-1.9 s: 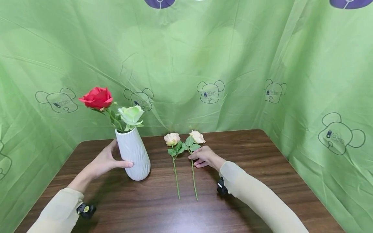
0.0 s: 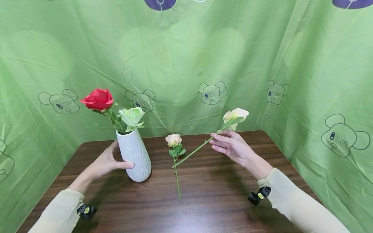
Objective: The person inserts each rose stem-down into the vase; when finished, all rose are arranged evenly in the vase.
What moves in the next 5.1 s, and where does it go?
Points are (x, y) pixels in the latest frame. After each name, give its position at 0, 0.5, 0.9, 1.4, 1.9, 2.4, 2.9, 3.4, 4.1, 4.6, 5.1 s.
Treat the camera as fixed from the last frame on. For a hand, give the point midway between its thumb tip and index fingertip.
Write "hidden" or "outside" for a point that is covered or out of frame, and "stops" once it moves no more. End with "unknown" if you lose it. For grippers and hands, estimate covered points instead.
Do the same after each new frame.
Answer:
pale peach rose with stem: (218, 133) (210, 114) (196, 98) (185, 96) (180, 97) (173, 95) (164, 95) (152, 98) (139, 102) (137, 108) (138, 110)
right hand: (216, 135) (205, 117) (189, 103) (178, 100) (172, 102) (164, 99) (154, 101) (143, 108) (133, 114) (131, 119) (148, 131)

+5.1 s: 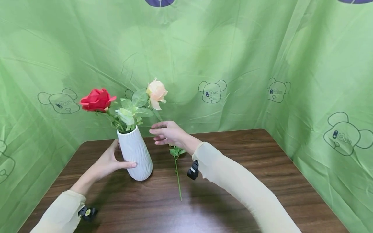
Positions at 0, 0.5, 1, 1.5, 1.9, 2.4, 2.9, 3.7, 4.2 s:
peach rose with dark leaves: (175, 159) (175, 159) (175, 159) (175, 159) (175, 159) (176, 159) (176, 159) (182, 156) (186, 149)
right hand: (148, 131) (165, 142) (175, 156) (175, 162) (172, 163) (173, 166) (174, 165) (179, 157) (184, 151)

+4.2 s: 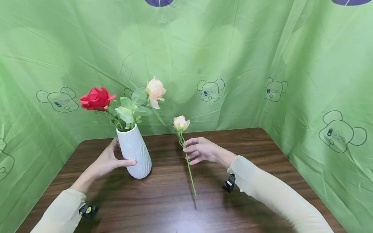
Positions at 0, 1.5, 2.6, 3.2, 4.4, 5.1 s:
peach rose with dark leaves: (185, 147) (191, 129) (175, 109) (171, 108) (151, 106) (131, 112)
right hand: (183, 149) (194, 127) (175, 108) (172, 107) (149, 105) (128, 115)

